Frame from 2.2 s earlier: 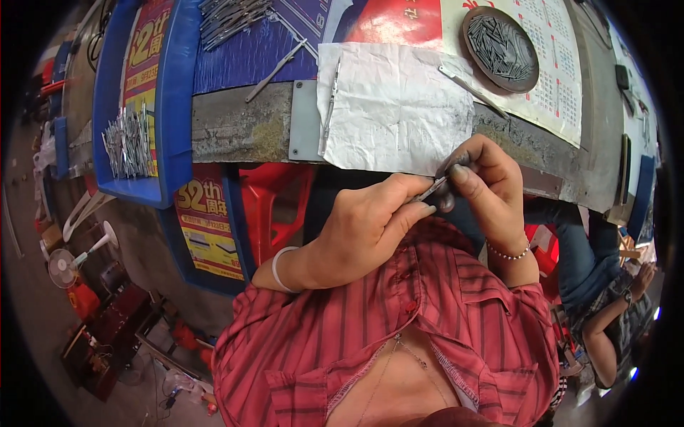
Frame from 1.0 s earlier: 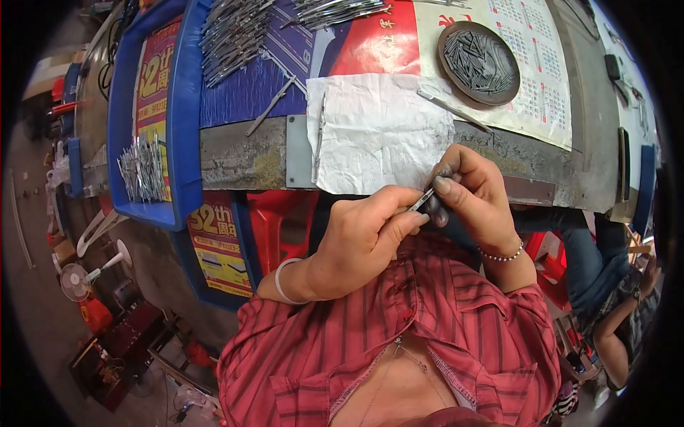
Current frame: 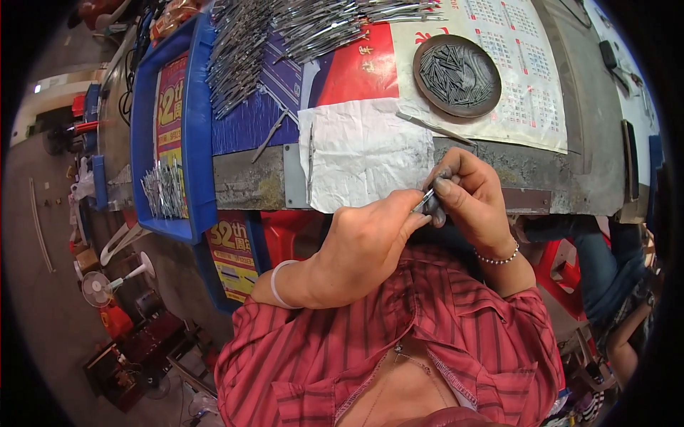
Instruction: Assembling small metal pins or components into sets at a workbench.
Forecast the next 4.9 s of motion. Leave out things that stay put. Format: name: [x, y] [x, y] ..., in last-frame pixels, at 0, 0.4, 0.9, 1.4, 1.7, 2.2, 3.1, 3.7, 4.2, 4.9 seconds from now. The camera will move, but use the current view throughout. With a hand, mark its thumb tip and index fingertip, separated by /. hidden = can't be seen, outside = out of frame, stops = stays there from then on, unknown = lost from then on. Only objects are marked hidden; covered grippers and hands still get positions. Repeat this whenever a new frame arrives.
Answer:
slim metal rod: [424, 200] [381, 58] outside hidden hidden hidden hidden hidden hidden hidden
slim metal rod: [270, 136] [270, 136] [270, 136] [270, 136] [270, 136] [257, 134] [355, 204] [389, 210] [403, 220] [398, 219]
left hand: [421, 219]/[422, 198] [376, 71]/[379, 52] outside [295, 9]/[297, 1] [272, 143]/[266, 122] [257, 147]/[253, 120] [358, 218]/[360, 198] [386, 222]/[389, 206] [397, 230]/[400, 215] [391, 225]/[392, 216]
right hand: [441, 180]/[440, 185] [506, 170]/[507, 162] [498, 186]/[507, 179] [507, 175]/[510, 169] [510, 158]/[513, 150] [469, 79]/[469, 68] [473, 79]/[476, 66] [456, 170]/[454, 161] [438, 218]/[434, 200] [429, 221]/[433, 199]

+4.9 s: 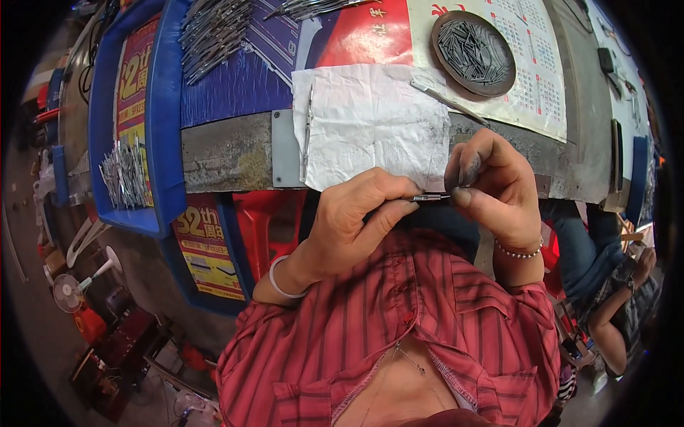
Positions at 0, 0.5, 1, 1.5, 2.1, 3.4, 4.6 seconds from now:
slim metal rod: [426, 197] [419, 195] [418, 196] [425, 186] outside hidden hidden
left hand: [407, 204]/[411, 193] [391, 206]/[404, 189] [390, 211]/[405, 189] [394, 205]/[409, 176] outside [367, 176]/[374, 164] [141, 173]/[138, 166]
right hand: [459, 199]/[463, 175] [444, 196]/[447, 181] [439, 191]/[443, 192] [441, 175]/[441, 181] [471, 173]/[476, 171] [460, 113]/[467, 105] [478, 158]/[473, 136]

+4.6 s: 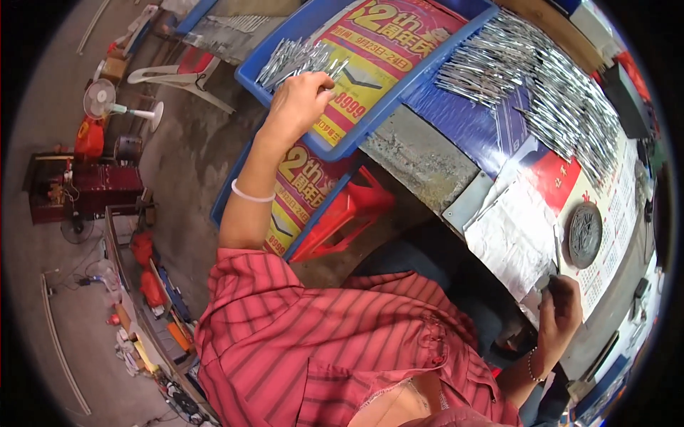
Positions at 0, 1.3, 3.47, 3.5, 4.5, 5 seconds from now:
slim metal rod: [335, 75] [482, 279] [486, 302] [486, 301] [495, 303] hidden
left hand: [333, 90]/[331, 81] [479, 286]/[493, 281] [476, 309]/[478, 300] [475, 308]/[477, 298] [484, 310]/[488, 300] [600, 135]/[596, 127]
right hand: [547, 297]/[554, 283] [510, 308]/[512, 299] [501, 301]/[498, 301] [502, 299]/[499, 299] [508, 299]/[503, 303] [594, 314]/[595, 299]

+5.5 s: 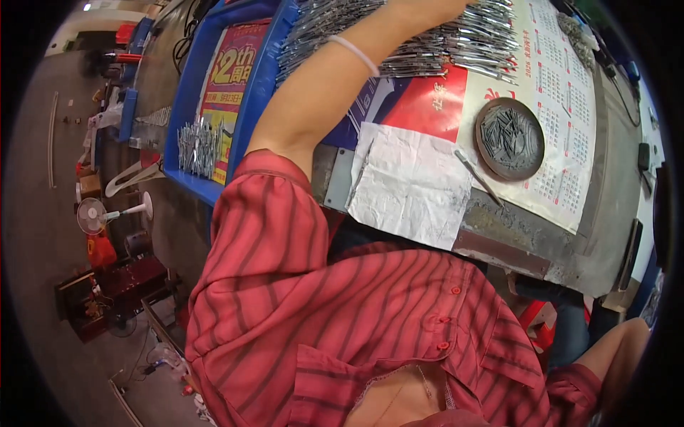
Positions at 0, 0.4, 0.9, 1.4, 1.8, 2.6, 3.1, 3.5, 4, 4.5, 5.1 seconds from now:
slim metal rod: hidden hidden hidden hidden hidden hidden [200, 134] [395, 241] [407, 252] stops
left hand: outside [484, 9]/[480, 7] [499, 4]/[496, 2] [394, 79]/[398, 62] [299, 226]/[300, 216] [222, 140]/[219, 136] [215, 160]/[205, 139] [376, 248]/[386, 236] [394, 258]/[405, 249] [395, 259]/[400, 248] [392, 257]/[397, 247]
right hand: [624, 183]/[616, 158] [635, 160]/[625, 135] [648, 155]/[636, 127] [644, 145]/[644, 131] [566, 111]/[572, 109] [501, 244]/[506, 241] [413, 252]/[414, 243] [435, 230]/[437, 226] [430, 243]/[432, 239] [431, 245]/[434, 242] [426, 246]/[429, 242]

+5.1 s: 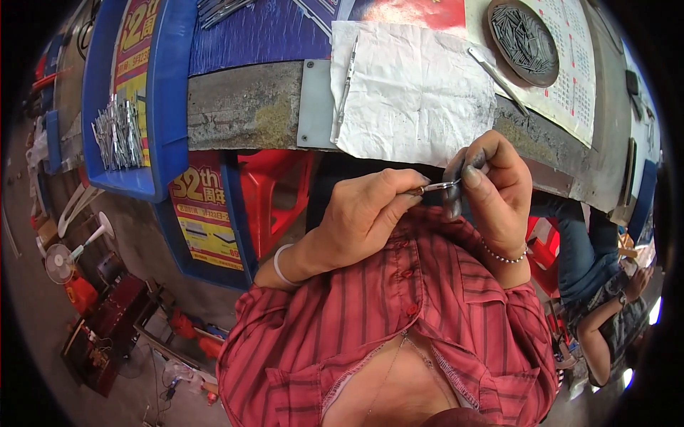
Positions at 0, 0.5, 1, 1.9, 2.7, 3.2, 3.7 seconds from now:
slim metal rod: [433, 188] [426, 193] [433, 196] [436, 208] outside hidden hidden
left hand: [413, 197]/[419, 182] [412, 205]/[416, 186] [419, 195]/[433, 205] [422, 199]/[442, 213] outside unknown
right hand: [468, 173]/[468, 167] [451, 183]/[451, 179] [462, 169]/[455, 167] [459, 177]/[454, 180] [549, 148]/[553, 142] [540, 153]/[543, 150] [556, 139]/[552, 133]

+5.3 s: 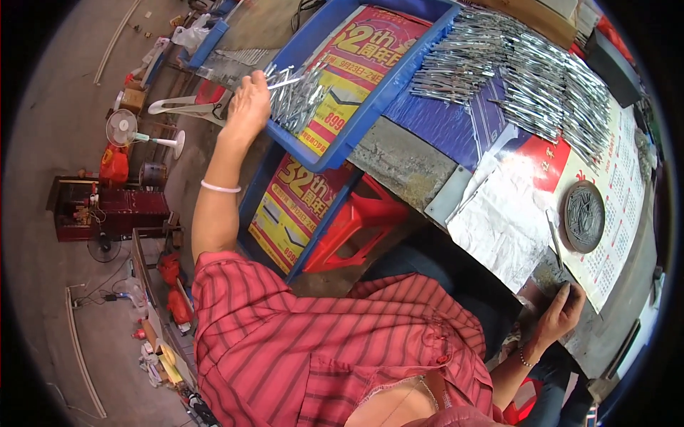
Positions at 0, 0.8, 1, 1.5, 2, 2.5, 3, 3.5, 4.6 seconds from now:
bunch of metal rods: [279, 78] [448, 136] [448, 142] [455, 145] [438, 142] stops
slim metal rod: hidden hidden hidden hidden hidden [483, 256] [509, 250] [505, 273] [497, 279]
left hand: [258, 86]/[255, 79] [419, 137]/[437, 125] [416, 142]/[436, 129] [436, 158]/[446, 147] [433, 158]/[451, 139] [468, 267]/[483, 248] [497, 259]/[511, 251] [493, 276]/[503, 267] [476, 280]/[491, 270]
right hand: [567, 287]/[568, 286] [565, 286]/[565, 287] [565, 286]/[565, 286] [566, 288]/[567, 287] [591, 238]/[596, 231] [587, 215]/[593, 212] [598, 218]/[600, 218] [532, 273]/[530, 270] [514, 279]/[511, 278]

